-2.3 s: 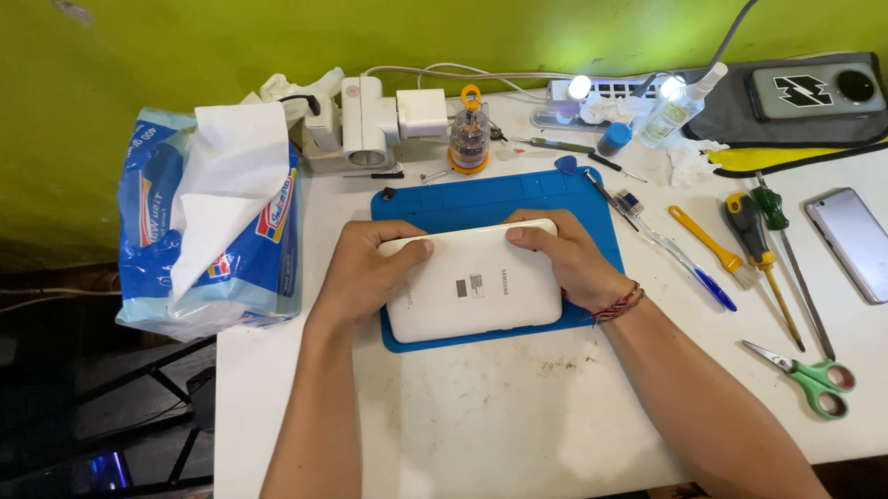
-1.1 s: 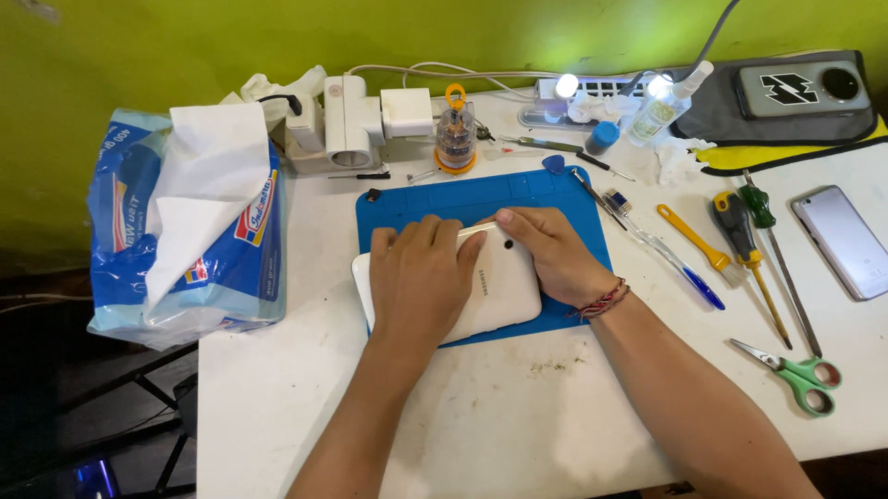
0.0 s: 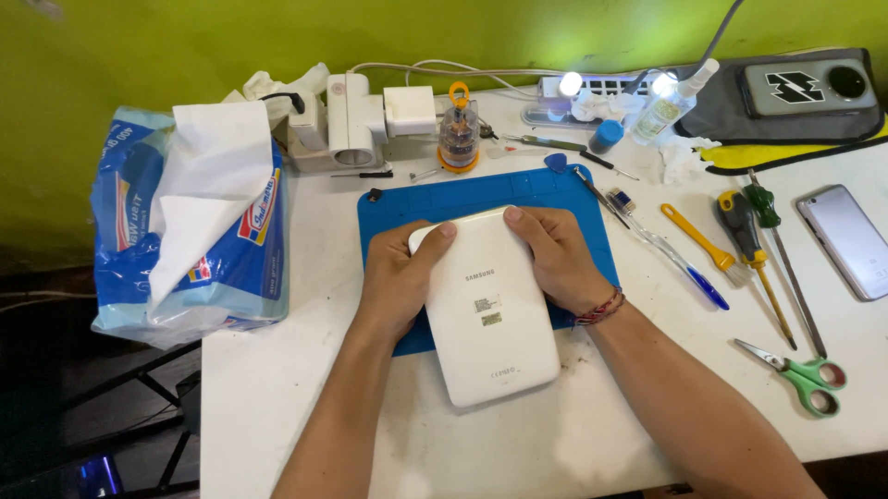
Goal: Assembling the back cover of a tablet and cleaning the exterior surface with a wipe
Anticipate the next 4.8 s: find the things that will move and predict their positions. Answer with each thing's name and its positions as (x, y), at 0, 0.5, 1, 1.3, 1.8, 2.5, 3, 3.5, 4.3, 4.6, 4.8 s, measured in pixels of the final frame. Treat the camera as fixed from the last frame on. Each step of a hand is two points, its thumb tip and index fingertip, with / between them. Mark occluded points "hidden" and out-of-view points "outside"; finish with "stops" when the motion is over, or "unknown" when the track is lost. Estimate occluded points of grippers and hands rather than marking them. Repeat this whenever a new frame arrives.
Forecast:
white Samsung tablet: (484, 305) (478, 317) (484, 317) (485, 329) (488, 316) (491, 327) (489, 333) (470, 267) (473, 222) (462, 236) (462, 240)
left hand: (451, 231)/(452, 254) (475, 234)/(467, 257) (456, 228)/(463, 259) (457, 238)/(457, 274) (448, 243)/(447, 275) (456, 252)/(452, 286) (458, 279)/(449, 298) (403, 216)/(416, 219) (428, 226)/(394, 211) (457, 235)/(390, 231) (457, 239)/(388, 248)
right hand: (512, 207)/(522, 251) (491, 218)/(505, 260) (481, 227)/(492, 254) (478, 236)/(496, 266) (491, 229)/(491, 242) (482, 237)/(483, 245) (529, 285)/(477, 240) (498, 264)/(472, 247) (538, 200)/(528, 188) (505, 228)/(511, 221) (507, 231)/(516, 231)

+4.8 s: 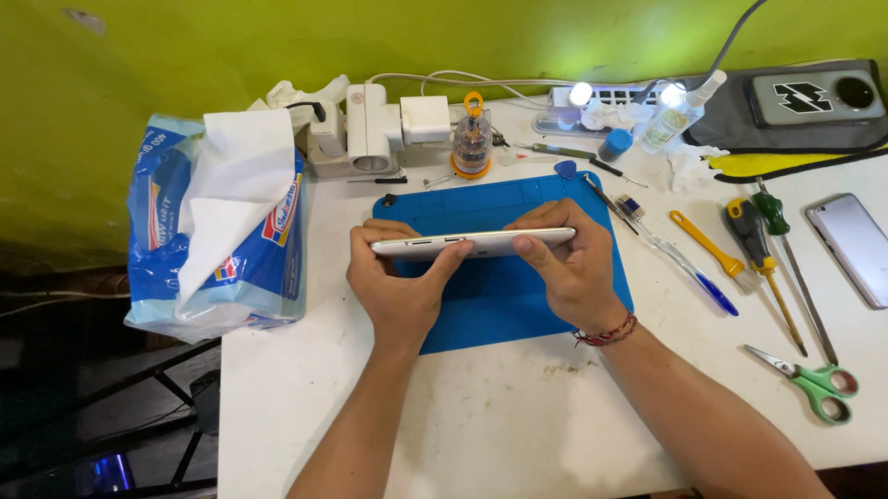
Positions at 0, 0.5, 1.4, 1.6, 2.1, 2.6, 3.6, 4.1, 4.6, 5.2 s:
white Samsung tablet: (475, 244) (498, 237) (524, 231) (496, 214) (516, 262) (493, 290) (470, 277) (499, 231) (501, 235) (505, 239)
left hand: (470, 243)/(404, 251) (462, 241)/(449, 249) (453, 239)/(469, 245) (396, 228)/(424, 234) (506, 284)/(476, 230) (474, 336)/(470, 292) (467, 299)/(423, 274) (449, 237)/(429, 217) (485, 241)/(464, 238) (471, 245)/(459, 242)
right hand: (518, 236)/(527, 235) (514, 233)/(549, 220) (498, 236)/(545, 215) (594, 208)/(600, 176) (565, 269)/(576, 252) (531, 321)/(524, 287) (506, 285)/(521, 260) (545, 232)/(551, 223) (511, 234)/(533, 233) (501, 237)/(538, 239)

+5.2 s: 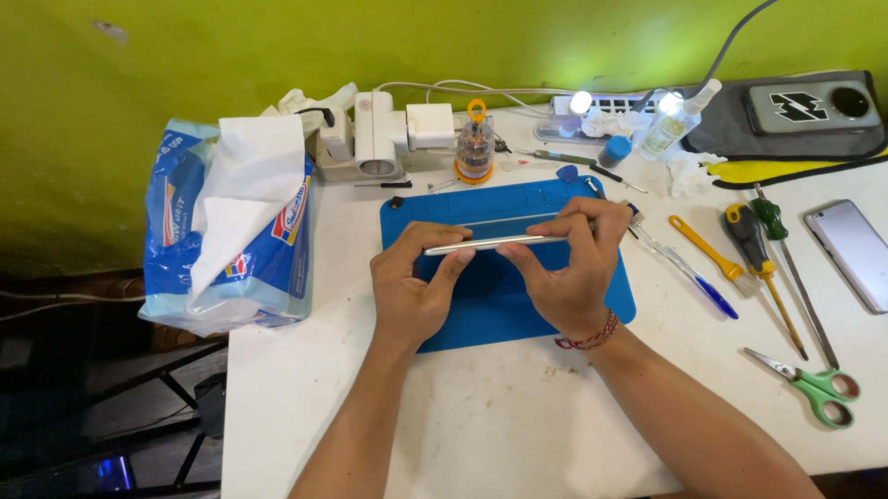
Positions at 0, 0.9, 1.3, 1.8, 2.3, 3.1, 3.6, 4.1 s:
white Samsung tablet: (505, 238) (497, 243) (498, 237) (512, 242) (470, 247) (493, 224) (492, 225) (482, 229)
left hand: (472, 244)/(460, 242) (486, 255)/(447, 247) (484, 249)/(444, 243) (449, 233)/(460, 216) (476, 262)/(429, 238) (449, 227)/(419, 206) (450, 223)/(421, 226) (483, 240)/(410, 223)
right hand: (501, 237)/(537, 240) (554, 252)/(548, 236) (537, 251)/(559, 202) (533, 250)/(538, 230) (519, 246)/(514, 219) (527, 225)/(533, 217) (543, 220)/(564, 212) (536, 228)/(545, 219)

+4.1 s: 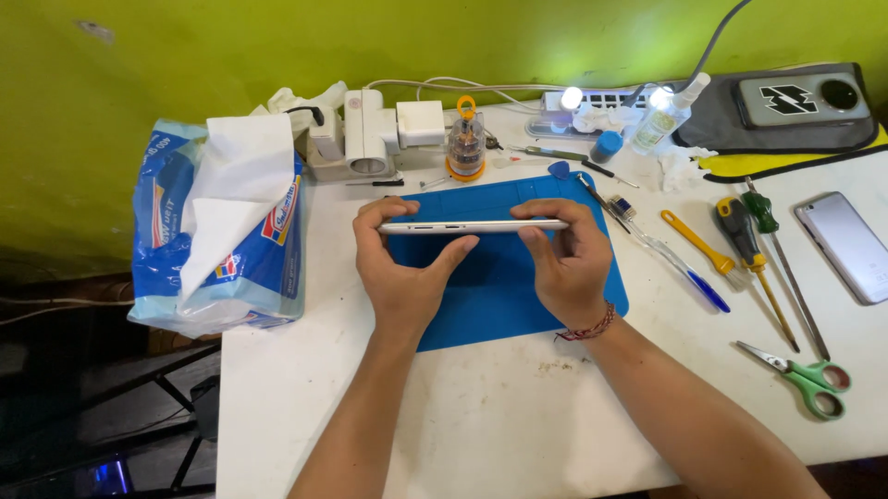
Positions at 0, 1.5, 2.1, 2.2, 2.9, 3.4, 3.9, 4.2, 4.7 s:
white Samsung tablet: (473, 226) (451, 213) (491, 218) (492, 221) (479, 234) (491, 223) (519, 234) stops
left hand: (474, 237)/(401, 221) (402, 204)/(362, 187) (429, 286)/(420, 192) (474, 270)/(421, 201) (465, 251)/(444, 240) (457, 245)/(437, 233) (490, 274)/(479, 263) (491, 273)/(477, 266) (483, 274)/(472, 267)
right hand: (527, 224)/(536, 216) (528, 205)/(514, 197) (544, 258)/(568, 193) (550, 255)/(570, 193) (548, 223)/(540, 207) (562, 211)/(558, 203) (478, 273)/(482, 262) (479, 263)/(481, 264) (477, 264)/(480, 264)

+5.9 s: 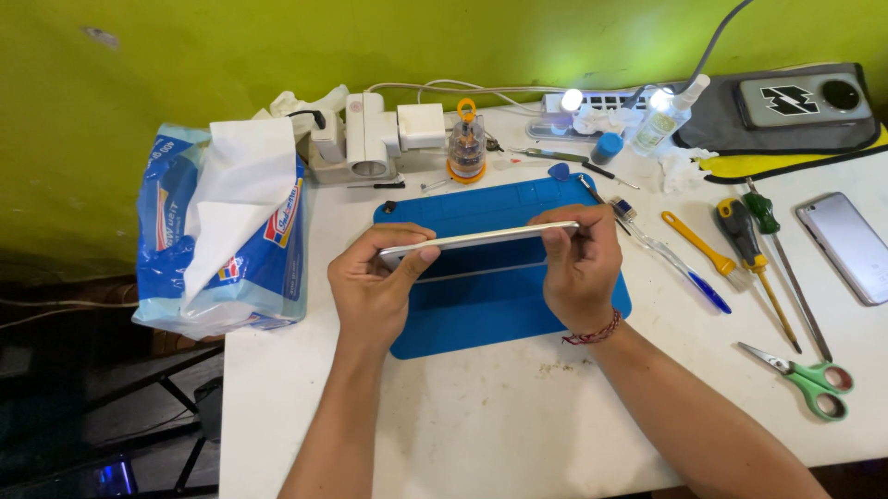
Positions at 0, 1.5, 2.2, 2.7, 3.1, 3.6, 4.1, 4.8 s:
white Samsung tablet: (479, 248) (475, 230) (486, 249) (488, 257) (491, 268) (488, 274) stops
white tissue sheet: (243, 195) (243, 195) (243, 195) (243, 195) (243, 195) (243, 195) (243, 195) (402, 160)
blue tissue pack: (222, 236) (222, 236) (222, 236) (222, 236) (222, 236) (222, 236) (222, 236) (213, 282)
left hand: (439, 249)/(424, 241) (431, 243)/(421, 229) (447, 286)/(462, 252) (461, 331)/(460, 239) (457, 327)/(454, 232) (456, 281)/(437, 227) (303, 222)/(287, 222) (443, 212)/(449, 182)
right hand: (556, 225)/(559, 224) (566, 193)/(540, 207) (522, 215)/(531, 227) (513, 247)/(525, 217) (507, 241)/(528, 210) (511, 233)/(525, 204) (496, 248)/(497, 222) (634, 130)/(669, 118)

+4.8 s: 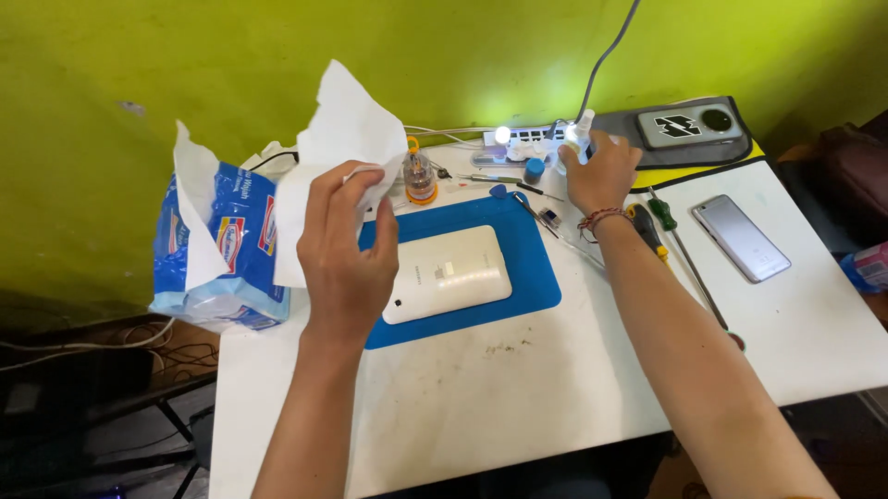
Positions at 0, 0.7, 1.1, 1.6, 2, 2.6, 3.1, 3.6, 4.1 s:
white tissue sheet: (340, 152) (364, 265) (358, 264) (350, 256) (384, 258) (362, 268) (363, 279) stops
clear spray bottle: (576, 143) (530, 247) (512, 246) (493, 266) (495, 260) (494, 259) (491, 263) (490, 272) (457, 266)
left hand: (380, 196)/(377, 170) (341, 245)/(346, 239) (340, 245)/(345, 240) (357, 245)/(364, 244) (396, 284)/(398, 290) (385, 320)/(402, 298) (399, 308)/(408, 296) (406, 313)/(410, 294) (408, 313)/(407, 295)
right hand: (562, 151)/(589, 140) (521, 244)/(494, 201) (503, 255)/(501, 203) (493, 278)/(470, 236) (495, 273)/(478, 228) (495, 271)/(477, 228) (492, 272)/(470, 229) (491, 276)/(466, 243) (463, 269)/(436, 234)

